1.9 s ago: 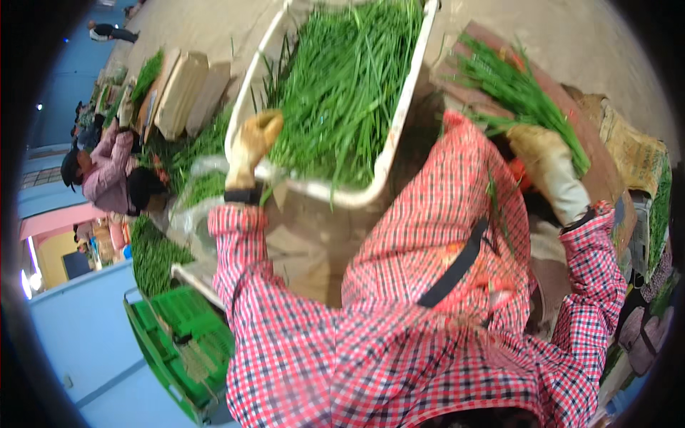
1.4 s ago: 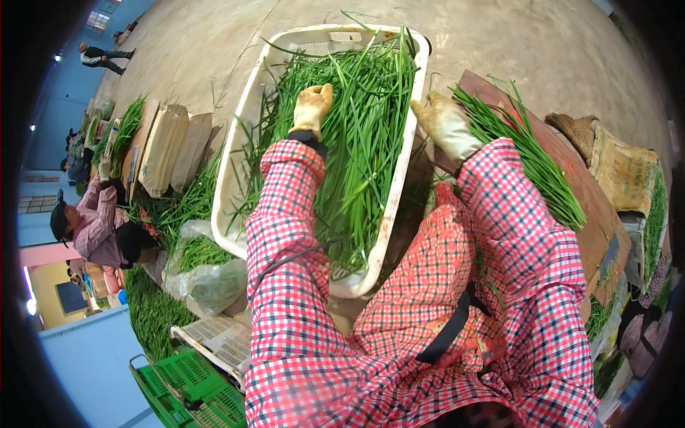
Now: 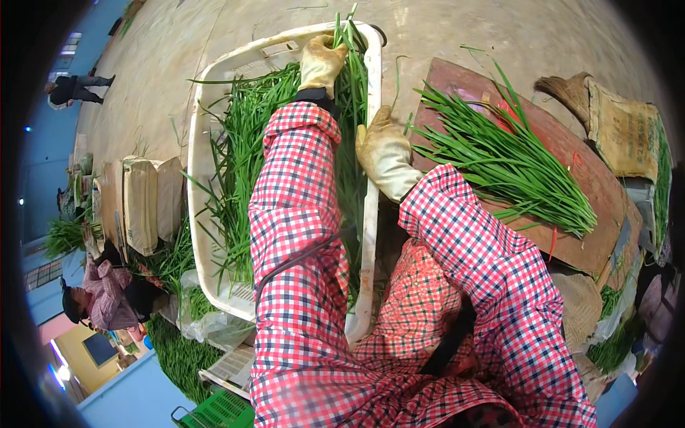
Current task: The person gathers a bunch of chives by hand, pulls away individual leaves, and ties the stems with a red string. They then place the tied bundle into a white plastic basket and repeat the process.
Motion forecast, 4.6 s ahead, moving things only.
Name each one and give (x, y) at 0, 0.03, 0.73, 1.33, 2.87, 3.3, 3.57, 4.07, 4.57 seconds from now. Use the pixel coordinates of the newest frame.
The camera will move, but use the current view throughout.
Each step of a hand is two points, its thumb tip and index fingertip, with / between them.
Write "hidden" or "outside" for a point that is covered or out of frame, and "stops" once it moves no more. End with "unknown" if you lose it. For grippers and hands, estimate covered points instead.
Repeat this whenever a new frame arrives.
leafy bunch of long chives: hidden hidden hidden hidden (340, 136) (346, 131) (341, 127) (311, 135) (310, 145)
left hand: (345, 43)/(332, 41) (346, 43)/(333, 41) (364, 75)/(312, 73) (307, 67)/(296, 57) (357, 104)/(332, 106) (363, 113)/(337, 106) (356, 113)/(330, 105) (321, 127)/(319, 109) (309, 125)/(305, 110)
right hand: (358, 128)/(390, 108) (358, 129)/(390, 109) (361, 126)/(389, 108) (359, 122)/(392, 102) (361, 125)/(392, 104) (361, 124)/(389, 107) (359, 131)/(392, 102) (318, 118)/(351, 65) (286, 153)/(315, 85)

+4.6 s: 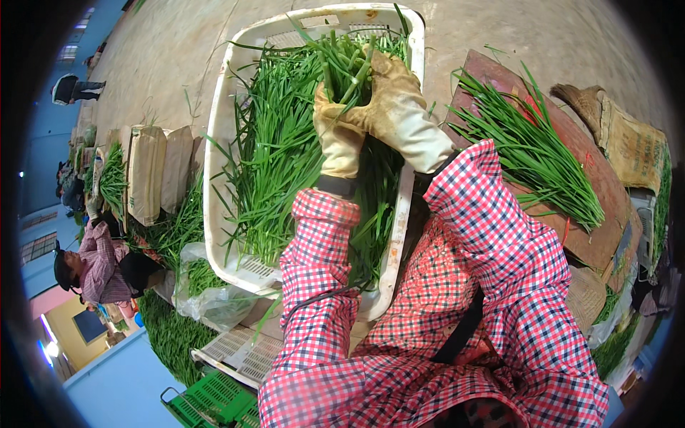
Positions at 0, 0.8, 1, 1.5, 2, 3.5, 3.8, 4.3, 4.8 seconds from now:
leafy bunch of long chives: (348, 112) (344, 129) (343, 135) (347, 163) (351, 202) (398, 215) (480, 223) (571, 226) (646, 300)
left hand: (350, 93)/(344, 80) (383, 124)/(342, 108) (383, 140)/(352, 116) (292, 131)/(275, 108) (396, 99)/(358, 54) (395, 126)/(396, 102) (387, 131)/(394, 103) (362, 113)/(360, 94) (511, 215)/(517, 203)
right hand: (327, 115)/(359, 56) (340, 105)/(346, 77) (347, 104)/(348, 84) (349, 126)/(348, 121) (347, 177)/(340, 153) (397, 236)/(375, 198) (543, 243)/(524, 199) unknown

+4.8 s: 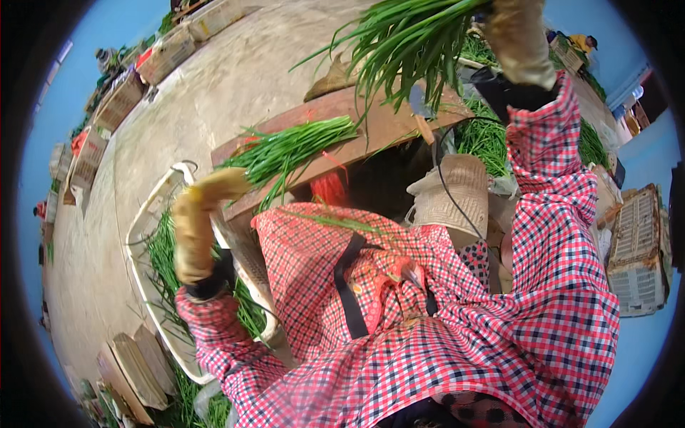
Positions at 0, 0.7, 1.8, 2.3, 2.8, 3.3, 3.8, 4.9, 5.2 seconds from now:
leafy bunch of long chives: (423, 27) (346, 175) (299, 126) (321, 125) (326, 123) (342, 124) (325, 127) (338, 120) (370, 122)
left hand: (189, 187)/(231, 172) (338, 221)/(380, 198) (326, 199)/(327, 176) (342, 204)/(336, 193) (342, 202)/(335, 189) (344, 202)/(336, 195) (344, 176)/(338, 172) (356, 180)/(349, 172) (368, 189)/(356, 182)
right hand: outside (348, 260)/(340, 249) (433, 89)/(424, 74) (416, 28)/(406, 22) (449, 10)/(435, 9) (427, 22)/(401, 19) (438, 21)/(423, 8) (362, 115)/(357, 128) (371, 156)/(369, 151)

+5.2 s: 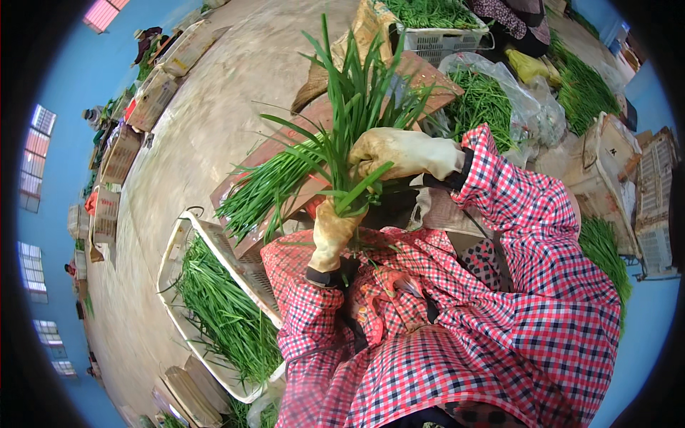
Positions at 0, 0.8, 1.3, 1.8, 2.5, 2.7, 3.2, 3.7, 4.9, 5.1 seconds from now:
leafy bunch of long chives: (351, 137) (368, 141) (395, 150) (352, 150) (343, 148) (344, 149) (323, 162) (332, 151) (355, 145) (351, 145)
left hand: (366, 204)/(353, 198) (373, 203)/(356, 198) (388, 211)/(378, 200) (363, 214)/(355, 204) (357, 210)/(353, 210) (357, 210)/(353, 211) (352, 200)/(349, 196) (357, 186)/(353, 183) (366, 197)/(363, 192) (363, 198)/(363, 194)
right hand: (356, 180)/(355, 172) (391, 186)/(383, 190) (463, 93)/(449, 105) (503, 52)/(507, 50) (393, 131)/(385, 123) (389, 120)/(377, 117) (406, 125)/(395, 115) (411, 136)/(403, 118) (563, 185)/(568, 185) (498, 164)/(486, 163)

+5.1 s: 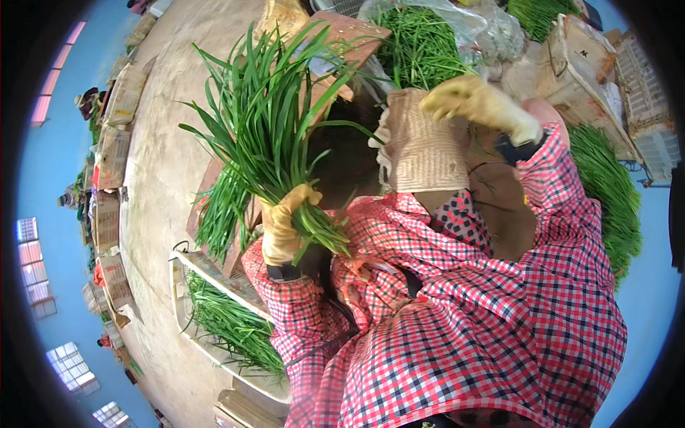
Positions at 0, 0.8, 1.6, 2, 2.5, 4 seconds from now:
leafy bunch of long chives: (270, 139) (265, 144) (258, 177) (243, 171) (198, 204) (303, 160)
left hand: (301, 189)/(303, 182) (299, 211)/(297, 200) (253, 244)/(240, 231) (255, 243)/(250, 231) (257, 243)/(260, 223) (316, 183)/(324, 193)
right hand: (447, 98)/(435, 99) (298, 79)/(267, 65) (257, 77)/(234, 77) outside/(255, 20) outside/(258, 4) (475, 97)/(459, 95)

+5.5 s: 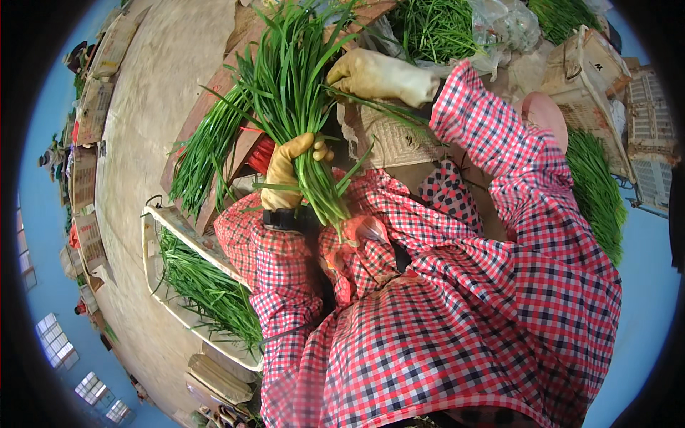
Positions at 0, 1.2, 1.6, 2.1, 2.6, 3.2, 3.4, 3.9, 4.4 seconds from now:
leafy bunch of long chives: (294, 102) (312, 90) (290, 86) (274, 86) (286, 79) (303, 68) (298, 72) (330, 65) (359, 63)
left hand: (306, 131)/(315, 146) (313, 121)/(326, 126) (285, 121)/(298, 117) (283, 120)/(304, 109) (320, 153)/(319, 133) (328, 163)/(325, 146) (320, 162)/(313, 143) (322, 154)/(311, 130) (332, 134)/(315, 116)
right hand: (334, 86)/(325, 84) (387, 64)/(385, 56) (523, 63)/(514, 55) (519, 120)/(517, 114) (315, 84)/(290, 89) (319, 46)/(294, 25) outside outside unknown

